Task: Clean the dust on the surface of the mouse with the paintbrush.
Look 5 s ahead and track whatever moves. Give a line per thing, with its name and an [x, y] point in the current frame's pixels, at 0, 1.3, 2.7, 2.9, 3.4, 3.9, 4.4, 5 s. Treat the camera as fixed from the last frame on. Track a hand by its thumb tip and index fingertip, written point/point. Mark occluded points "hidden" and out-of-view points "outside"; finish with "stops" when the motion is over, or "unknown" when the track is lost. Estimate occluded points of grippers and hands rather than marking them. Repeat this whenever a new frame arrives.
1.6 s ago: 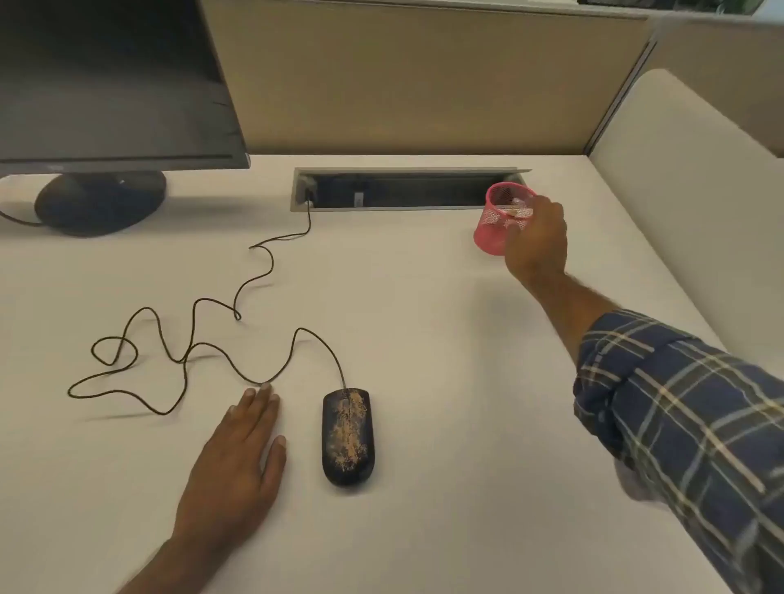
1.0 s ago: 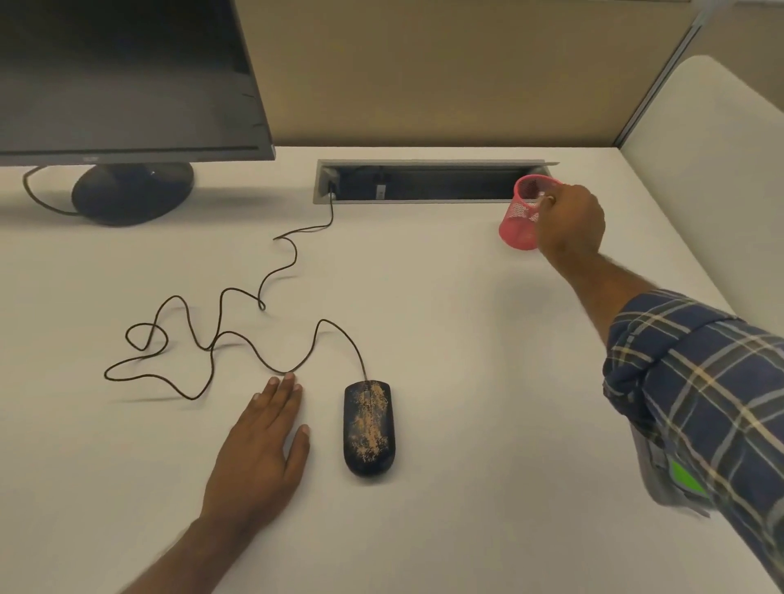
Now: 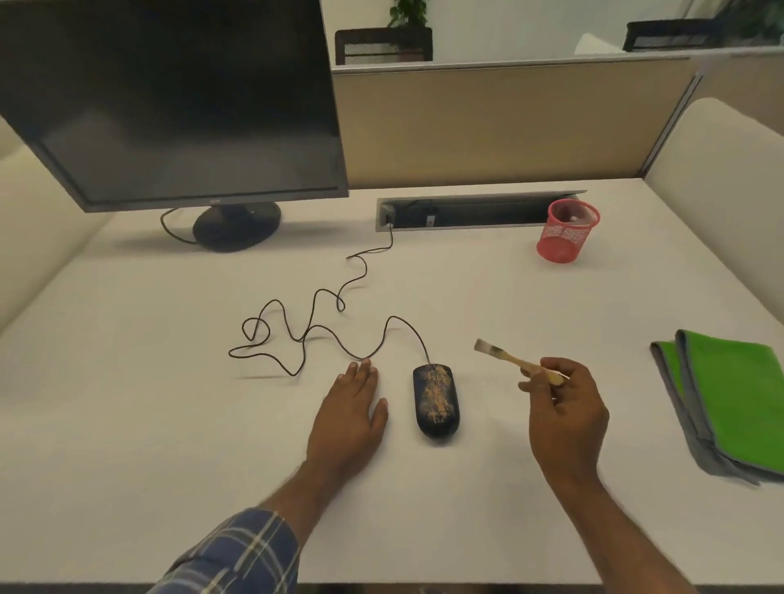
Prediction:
small wooden-handled paintbrush: [522, 364] [490, 381] [476, 377] [484, 372] [472, 370] [480, 360] [486, 372] [471, 376]
right hand: [540, 370]/[544, 364] [512, 379]/[508, 376] [496, 373]/[494, 373] [503, 369]/[500, 367] [491, 365]/[488, 367] [499, 356]/[496, 357] [504, 367]/[501, 369] [490, 373]/[487, 373]

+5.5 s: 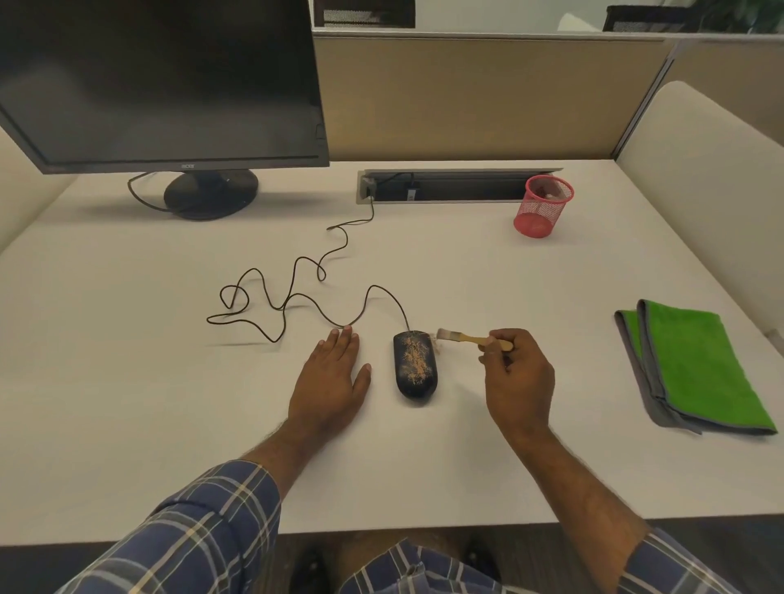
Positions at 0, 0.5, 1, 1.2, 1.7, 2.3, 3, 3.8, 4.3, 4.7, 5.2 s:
small wooden-handled paintbrush: [475, 340] [462, 355] [476, 353] [471, 360] [479, 363] [484, 375] [487, 381] [454, 384] [452, 390] [454, 392] [451, 406]
right hand: [495, 340]/[491, 337] [482, 357]/[477, 349] [497, 356]/[491, 349] [490, 362]/[484, 355] [498, 365]/[492, 357] [504, 376]/[499, 369] [509, 381]/[503, 374] [469, 386]/[465, 379] [470, 393]/[464, 385] [468, 403]/[461, 394] [458, 413]/[455, 410]

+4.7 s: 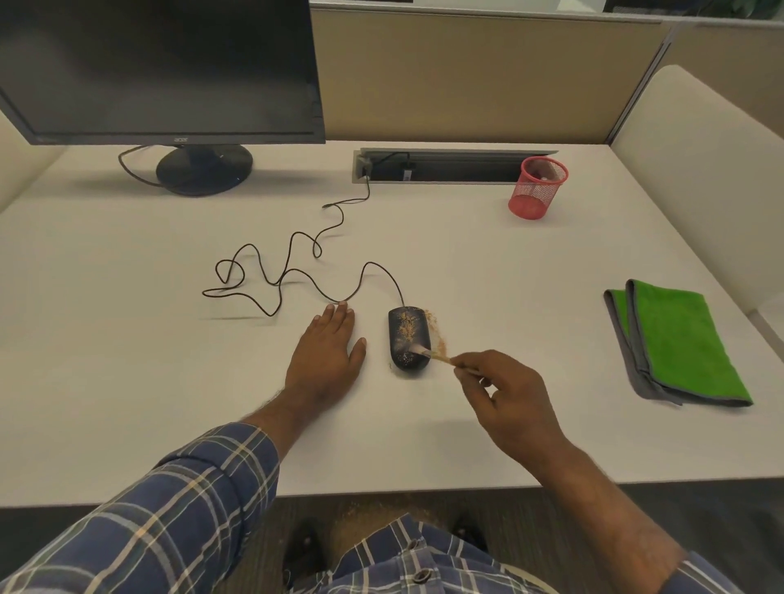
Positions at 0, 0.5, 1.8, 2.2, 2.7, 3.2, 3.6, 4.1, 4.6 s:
small wooden-handled paintbrush: [447, 360] [444, 373] [424, 348] [423, 341] [416, 344] [425, 329] [428, 332] [434, 321] [448, 328]
left hand: [358, 337]/[347, 305] [359, 338]/[346, 305] [359, 337]/[346, 304] [359, 337]/[346, 304] [359, 338]/[346, 304] [360, 338]/[346, 304] [360, 337]/[346, 303] [362, 338]/[347, 302] [418, 380]/[393, 307]
right hand: [461, 370]/[454, 362] [451, 380]/[448, 377] [430, 359]/[428, 356] [431, 352]/[427, 350] [423, 353]/[420, 352] [435, 341]/[431, 337] [429, 338]/[425, 336] [439, 330]/[434, 325] [462, 335]/[456, 336]

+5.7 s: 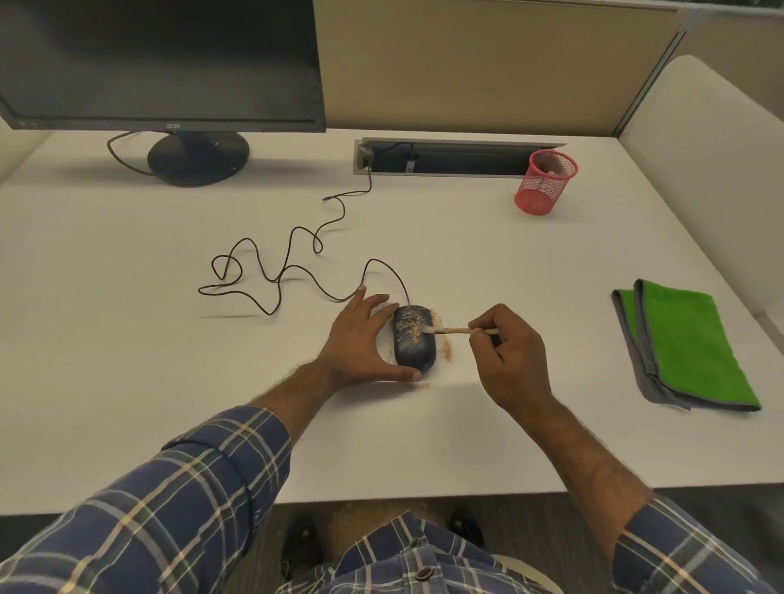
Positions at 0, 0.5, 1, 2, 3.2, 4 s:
small wooden-handled paintbrush: [461, 331] [473, 331] [459, 309] [456, 300] [464, 312] [464, 323]
right hand: [479, 331]/[473, 333] [494, 320]/[493, 329] [481, 297]/[481, 307] [474, 293]/[469, 299] [482, 299]/[482, 306] [485, 311]/[484, 320]

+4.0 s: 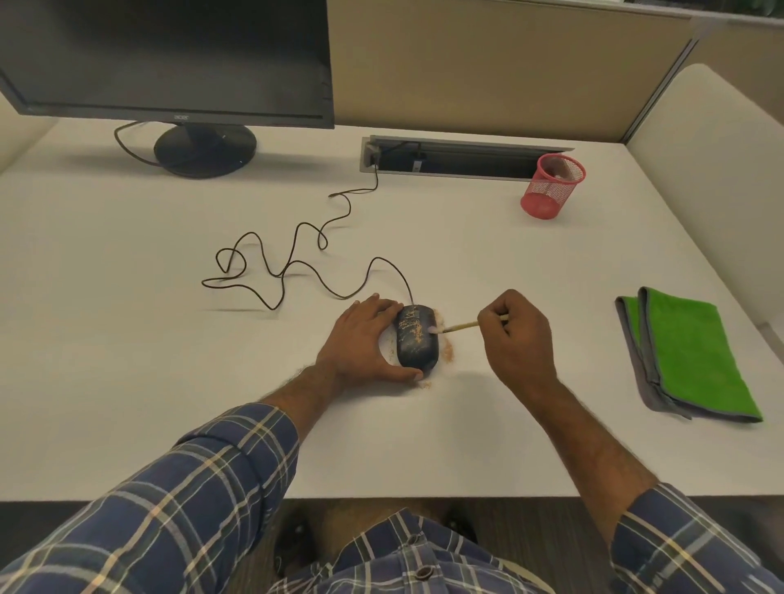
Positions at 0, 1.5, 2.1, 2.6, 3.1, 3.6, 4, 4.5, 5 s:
small wooden-handled paintbrush: [468, 325] [438, 327] [421, 342] [450, 330] [443, 339] [439, 359] [444, 362] [432, 373] [477, 324]
right hand: [489, 313]/[488, 322] [453, 332]/[450, 336] [432, 341]/[434, 347] [462, 335]/[460, 338] [451, 347]/[450, 350] [442, 364]/[441, 367] [454, 368]/[451, 371] [443, 378]/[441, 385] [494, 316]/[494, 331]

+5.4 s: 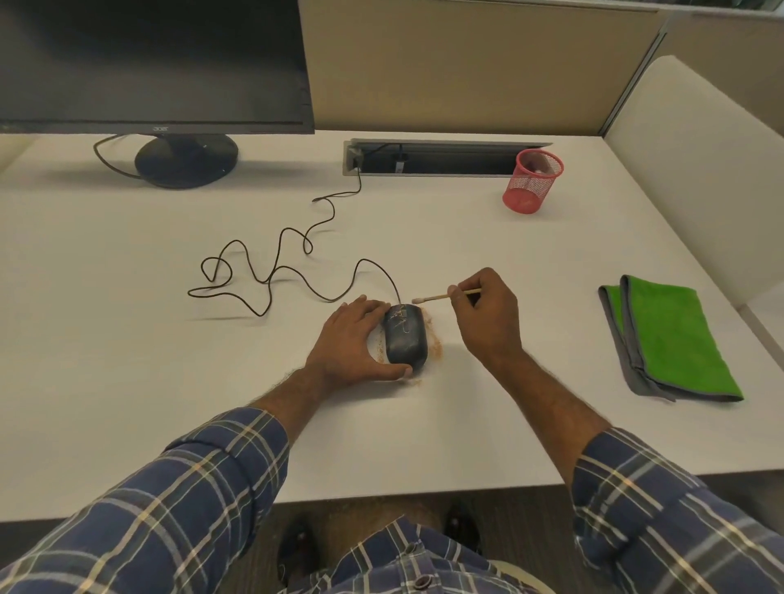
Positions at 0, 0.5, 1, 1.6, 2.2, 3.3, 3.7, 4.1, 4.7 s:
small wooden-handled paintbrush: [447, 295] [446, 294] [418, 298] [413, 297] [412, 297] [415, 293] [408, 281] [408, 275] [405, 281]
right hand: [453, 286]/[462, 292] [456, 282]/[464, 290] [423, 289]/[432, 293] [417, 286]/[427, 289] [415, 287]/[422, 290] [408, 262]/[420, 258] [400, 253]/[408, 248] [405, 248]/[411, 244] [402, 252]/[405, 251]

